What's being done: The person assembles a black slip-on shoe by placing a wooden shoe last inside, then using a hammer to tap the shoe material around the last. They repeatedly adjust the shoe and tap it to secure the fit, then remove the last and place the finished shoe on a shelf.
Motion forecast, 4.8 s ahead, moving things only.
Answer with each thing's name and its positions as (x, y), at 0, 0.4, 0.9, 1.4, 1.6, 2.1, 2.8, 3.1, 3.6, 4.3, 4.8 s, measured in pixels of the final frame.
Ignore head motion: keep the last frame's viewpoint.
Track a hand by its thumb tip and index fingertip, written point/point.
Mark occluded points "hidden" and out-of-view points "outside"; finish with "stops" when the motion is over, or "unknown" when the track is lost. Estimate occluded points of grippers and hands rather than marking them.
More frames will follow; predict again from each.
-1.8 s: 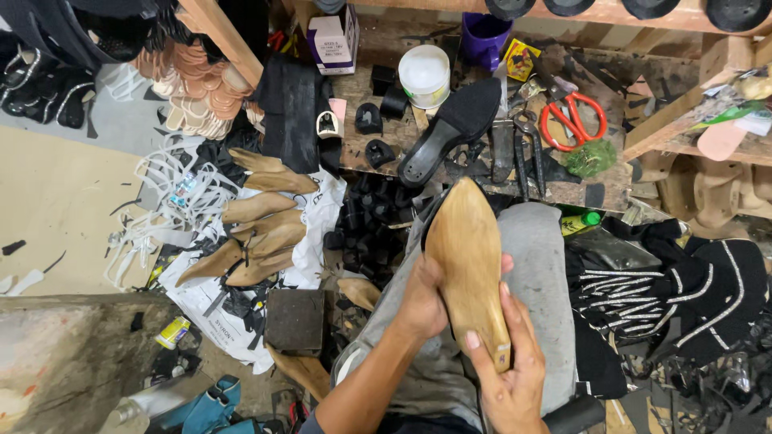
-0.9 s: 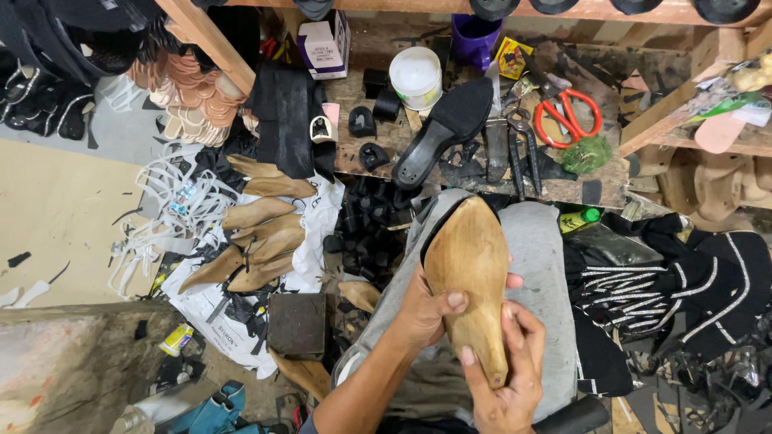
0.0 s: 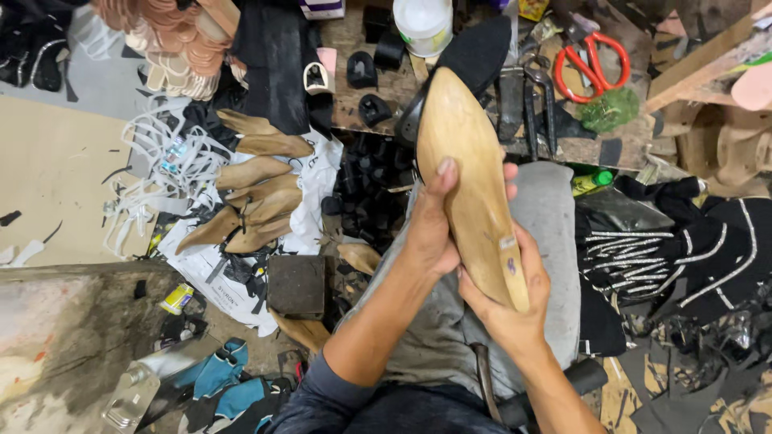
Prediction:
wooden shoe last: (470, 187) (490, 235) (487, 246) (463, 202) (494, 193) (506, 172) (492, 160) (491, 160) (497, 160) (512, 168) (510, 170)
black shoe sole: (437, 186) (439, 180) (439, 188) (412, 166) (485, 149) (504, 183) (489, 180) (482, 181) (483, 183) (509, 193) (505, 195)
left hand: (448, 167)/(492, 154) (473, 231)/(513, 170) (473, 240)/(515, 184) (456, 192)/(484, 163) (512, 190)/(496, 133) (537, 218)/(560, 161) (456, 206)/(451, 143) (450, 204)/(446, 152) (451, 207)/(447, 150) (460, 216)/(459, 162) (457, 218)/(458, 165)
right hand: (462, 272)/(503, 224) (463, 288)/(515, 252) (460, 291)/(512, 258) (441, 286)/(483, 235) (512, 278)/(553, 222) (575, 245)/(562, 203) (549, 231)/(499, 178) (549, 236)/(494, 179) (546, 234)/(489, 175) (554, 63)/(539, 52) (528, 63)/(523, 52)

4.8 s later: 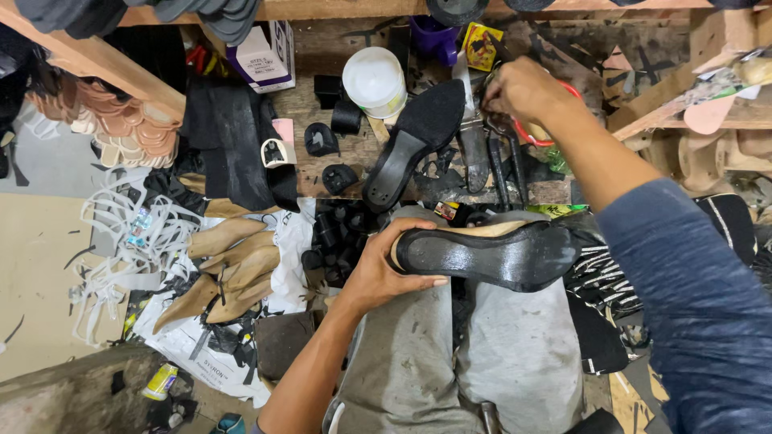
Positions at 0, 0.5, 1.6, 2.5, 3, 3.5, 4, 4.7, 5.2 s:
wooden shoe last: (485, 229) (484, 228) (404, 247) (493, 227) (482, 253) (499, 251) (501, 234) (493, 229) (571, 303)
black shoe sole: (485, 256) (485, 254) (458, 248) (482, 248) (485, 247) (499, 251) (506, 251) (494, 249) (556, 273)
black-handled cobbler's hammer: (579, 428) (579, 428) (579, 428) (579, 428) outside outside (506, 388) (546, 425) outside
small metal nail: hidden hidden (431, 250) (434, 241) (436, 236) (447, 240) (440, 241) (432, 241) hidden
left hand: (440, 284)/(432, 229) (440, 282)/(430, 226) (449, 279)/(436, 220) (446, 275)/(439, 220) (443, 276)/(432, 220) (457, 274)/(447, 220) (455, 277)/(448, 220) (450, 274)/(443, 216) (552, 337)/(553, 249)
right hand: (485, 107)/(479, 97) (477, 90)/(477, 80) (437, 247)/(441, 241) (450, 268)/(432, 253) outside/(542, 396) outside/(603, 420) (487, 333)/(493, 334) (518, 357)/(523, 327) (556, 388)/(593, 350)

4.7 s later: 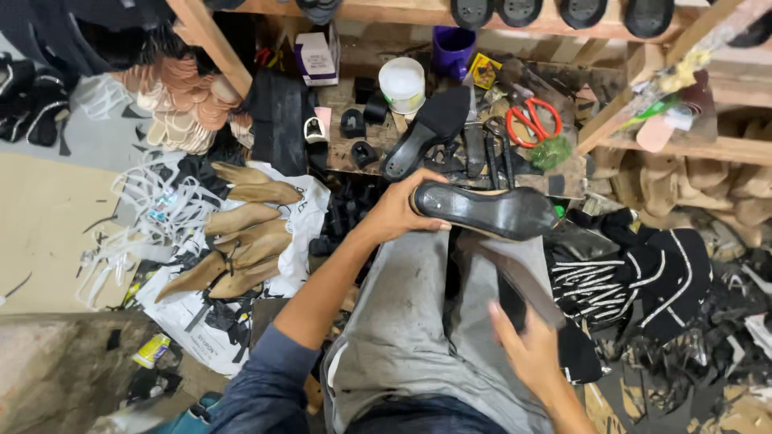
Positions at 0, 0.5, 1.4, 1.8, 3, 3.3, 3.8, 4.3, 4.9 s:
wooden shoe last: (485, 194) (539, 224) (464, 277) (442, 237) (460, 219) (518, 212) (506, 237) (498, 238) (479, 204)
black shoe sole: (485, 211) (529, 202) (424, 221) hidden (411, 188) (515, 187) (497, 213) (490, 215) (491, 226)
black-handled cobbler's hammer: (514, 295) (547, 374) (547, 374) (547, 374) (547, 374) (547, 374) (533, 378) (577, 219) (516, 233)
left hand: (447, 230)/(446, 182) (524, 256)/(527, 181) (452, 257)/(490, 219) (421, 204)/(466, 194) (438, 192)/(461, 181) (498, 227)/(504, 171) (464, 238)/(461, 175) (462, 241)/(450, 192) (453, 237)/(448, 199)
right hand: (498, 313)/(504, 292) (528, 339)/(560, 306) (455, 349)/(497, 320) (443, 336)/(499, 271) (441, 294)/(453, 279) (504, 357)/(513, 323) (544, 416)/(536, 386) (565, 252)/(545, 253) (479, 262)/(494, 255)

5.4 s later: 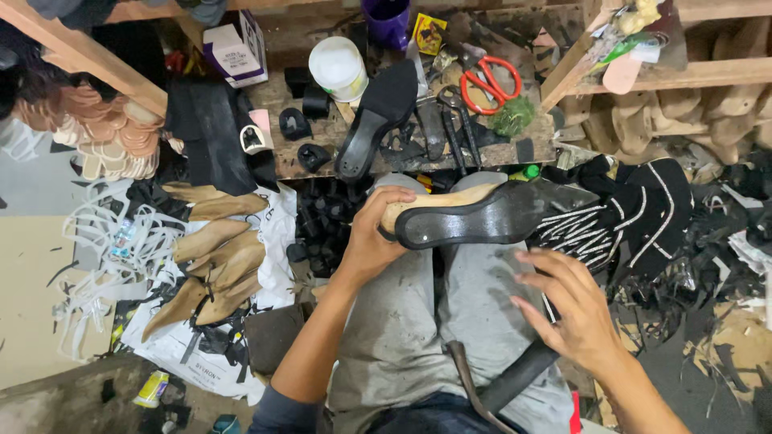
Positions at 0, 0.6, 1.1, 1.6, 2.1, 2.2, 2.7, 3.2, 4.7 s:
wooden shoe last: (452, 198) (439, 202) (438, 203) (439, 201) (458, 197) (458, 198) (460, 196) (505, 257) (426, 274)
black shoe sole: (473, 221) (454, 221) (450, 220) (452, 223) (456, 222) (455, 223) (459, 217) (514, 213) (380, 214)
small metal nail: (426, 235) (416, 227) (414, 226) (416, 227) (411, 229) (413, 229) (407, 226) hidden hidden
left hand: (424, 236)/(411, 198) (430, 253)/(413, 196) (430, 257)/(415, 200) (427, 249)/(413, 199) (424, 246)/(413, 196) (423, 245)/(414, 196) (420, 242)/(412, 194) (419, 267)/(439, 242) (400, 282)/(451, 223)
right hand: (520, 306)/(525, 278) (468, 249)/(453, 219) (462, 253)/(449, 223) (470, 252)/(457, 201) (495, 256)/(492, 192) (494, 256)/(492, 194) (491, 276)/(489, 257) (454, 298)/(460, 240) (443, 334)/(462, 291)

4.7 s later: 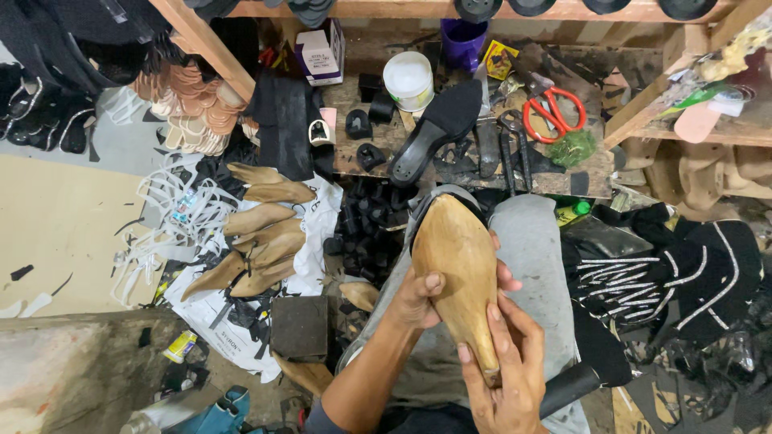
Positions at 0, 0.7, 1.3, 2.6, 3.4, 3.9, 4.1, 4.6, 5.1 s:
wooden shoe last: (461, 280) (462, 283) (441, 237) (476, 195) (510, 199) (503, 198) (500, 198) (505, 197) (508, 199)
black shoe sole: (427, 215) (424, 227) hidden (474, 211) (501, 218) (497, 219) (495, 219) (502, 217) (506, 217)
black-handled cobbler's hammer: (557, 392) (557, 392) (557, 392) (557, 392) (557, 392) (557, 392) (524, 408) (634, 357) (517, 268)
left hand: (437, 279)/(494, 236) (456, 290)/(493, 245) (412, 197)/(452, 195) (514, 228)/(551, 209) (462, 243)/(459, 178) (463, 238)/(461, 192) (458, 239)/(457, 190) (464, 234)/(465, 188) (464, 236)/(465, 188)
right hand: (467, 343)/(494, 303) (466, 345)/(495, 308) (546, 292)/(518, 250) (546, 266)/(558, 237) (537, 273)/(488, 217) (533, 279)/(520, 221) (553, 401)/(539, 358) (567, 345)/(563, 320) (485, 266)/(488, 269)

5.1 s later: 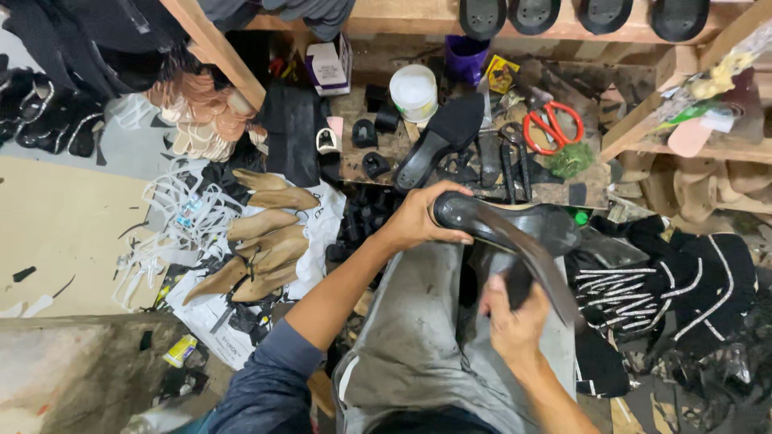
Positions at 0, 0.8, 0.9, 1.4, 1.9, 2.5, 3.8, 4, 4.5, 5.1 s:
wooden shoe last: (509, 207) (508, 209) (511, 221) (504, 290) (490, 305) (464, 279) (467, 367) (471, 326) (474, 238) (436, 239)
black shoe sole: (507, 224) (499, 229) (498, 239) (459, 231) (450, 238) (416, 227) (452, 302) (487, 255) (518, 255) (478, 263)
black-handled cobbler's hammer: (519, 271) (540, 364) (543, 414) hidden hidden hidden (537, 431) stops
left hand: (466, 242)/(468, 196) (466, 236)/(485, 196) (499, 242)/(552, 218) (505, 271)/(513, 211) (486, 282)/(513, 230) (447, 239)/(468, 208) (456, 332)/(484, 304) (432, 286)/(457, 263) (388, 233)/(401, 219) (371, 224)/(373, 208)
right hand: (487, 271)/(490, 274) (539, 371)/(546, 345) (551, 405)/(555, 387) (486, 363)/(540, 325) (476, 368)/(526, 349) (456, 351)/(496, 299) (473, 309)/(485, 316) (517, 265)/(521, 278) (550, 221)/(542, 232) (611, 289)/(599, 282)

